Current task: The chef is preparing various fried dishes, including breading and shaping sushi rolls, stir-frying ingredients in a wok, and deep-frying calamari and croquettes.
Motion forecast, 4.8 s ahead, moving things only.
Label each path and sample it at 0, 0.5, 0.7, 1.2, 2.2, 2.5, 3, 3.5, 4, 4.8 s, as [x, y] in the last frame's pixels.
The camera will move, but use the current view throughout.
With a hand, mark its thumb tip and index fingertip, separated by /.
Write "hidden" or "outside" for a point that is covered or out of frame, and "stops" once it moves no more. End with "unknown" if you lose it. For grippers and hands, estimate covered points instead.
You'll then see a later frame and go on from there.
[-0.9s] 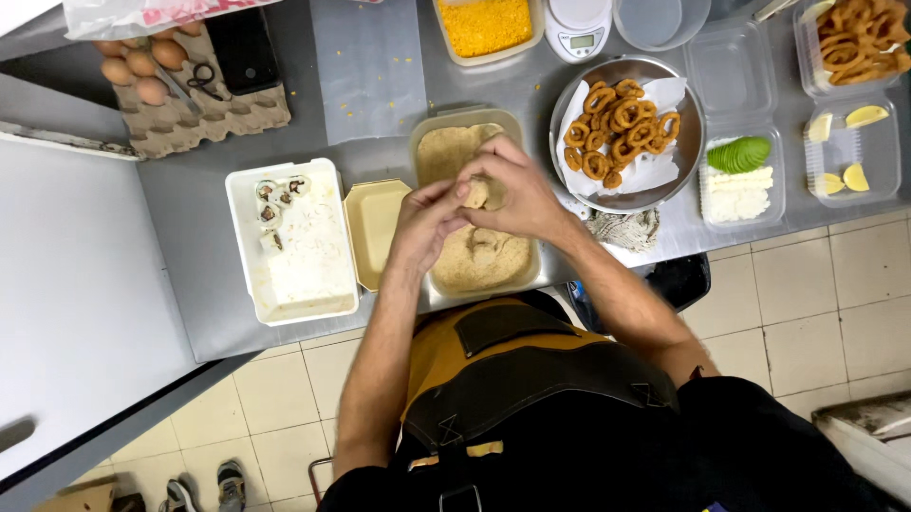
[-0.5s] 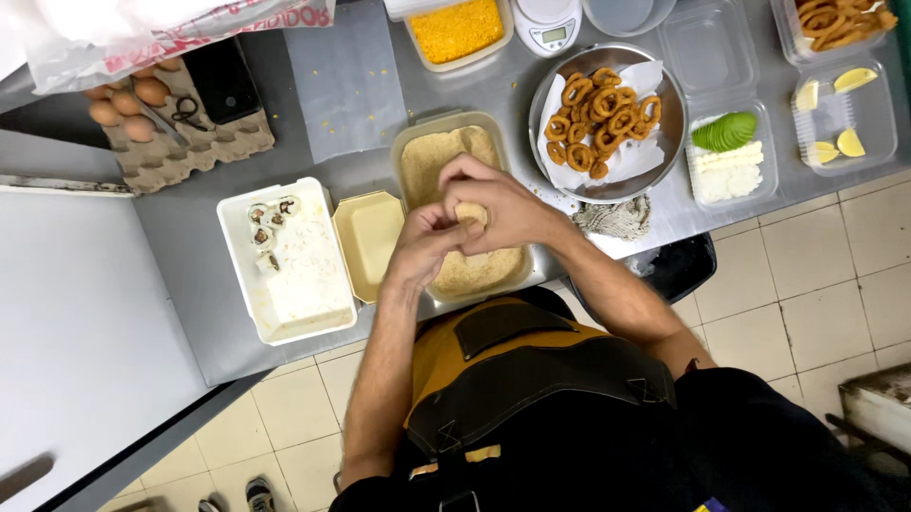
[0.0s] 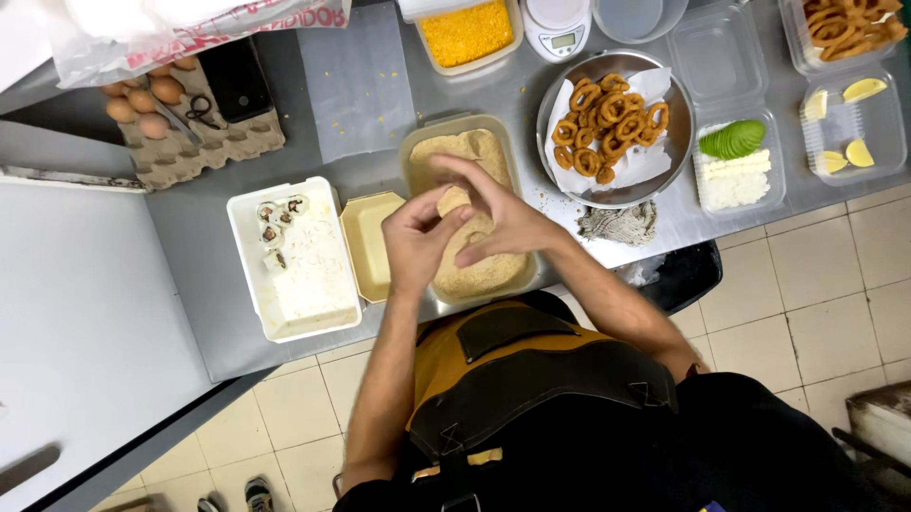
breaded sushi roll piece: [453, 202] [443, 206] [443, 206] hidden hidden hidden [479, 193] [490, 188] stops
breaded sushi roll piece: hidden hidden hidden [451, 201] [470, 181] [501, 182] [500, 173] [500, 165] [497, 156] [510, 162]
breaded sushi roll piece: hidden hidden hidden hidden hidden hidden hidden hidden [456, 210] [510, 196]
left hand: [474, 214]/[466, 191] [457, 217]/[414, 168] [471, 240]/[474, 192] [435, 185]/[436, 170] [465, 212]/[454, 195] [464, 210]/[456, 196] [447, 189]/[436, 181] [456, 250]/[474, 220] [462, 229]/[471, 202] [491, 240]/[490, 220]
right hand: [442, 271]/[420, 180] [464, 160]/[455, 140] [463, 156]/[479, 153] [445, 223]/[437, 183] [476, 208]/[467, 184] [484, 159]/[474, 167] [484, 143]/[456, 182] [497, 143]/[477, 157] [504, 136]/[478, 148] [515, 139]/[481, 154]

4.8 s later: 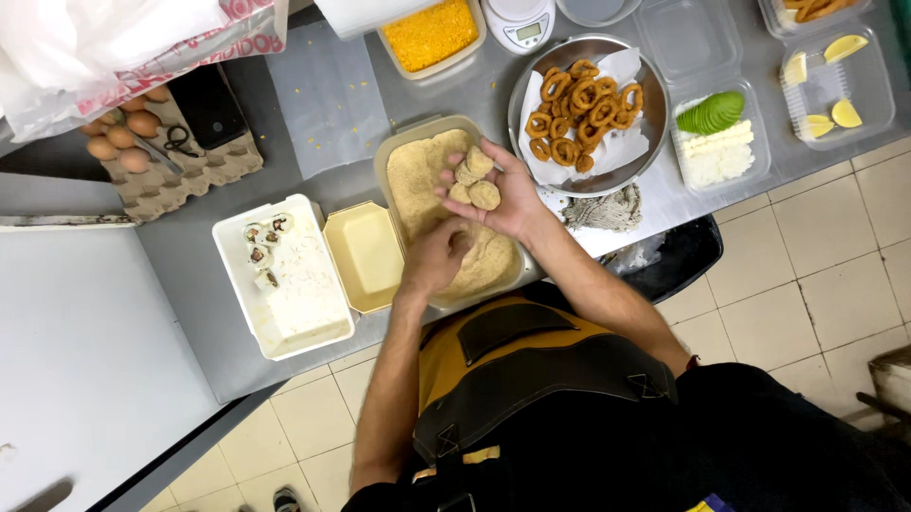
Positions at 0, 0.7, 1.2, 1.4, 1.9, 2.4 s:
breaded sushi roll piece: [460, 193] [471, 202] [492, 207] [506, 219] [493, 228] [606, 280]
breaded sushi roll piece: [480, 161] [495, 167] [520, 173] [534, 185] [521, 196] [649, 265]
breaded sushi roll piece: [465, 174] [479, 179] [503, 185] [518, 197] [504, 206] [627, 265]
breaded sushi roll piece: [484, 195] [499, 201] [522, 208] [534, 221] [519, 230] [632, 294]
breaded sushi roll piece: [464, 246] [457, 237] [452, 231] [450, 229] [496, 219] [602, 255]
left hand: [470, 240]/[468, 220] [475, 254]/[470, 227] [472, 252]/[471, 238] [469, 247]/[465, 234] [501, 235]/[515, 196] [603, 240]/[615, 207]
right hand: [482, 137]/[451, 156] [497, 146]/[463, 161] [526, 153]/[484, 162] [540, 166]/[499, 171] [535, 184]/[499, 181] [676, 257]/[634, 225]

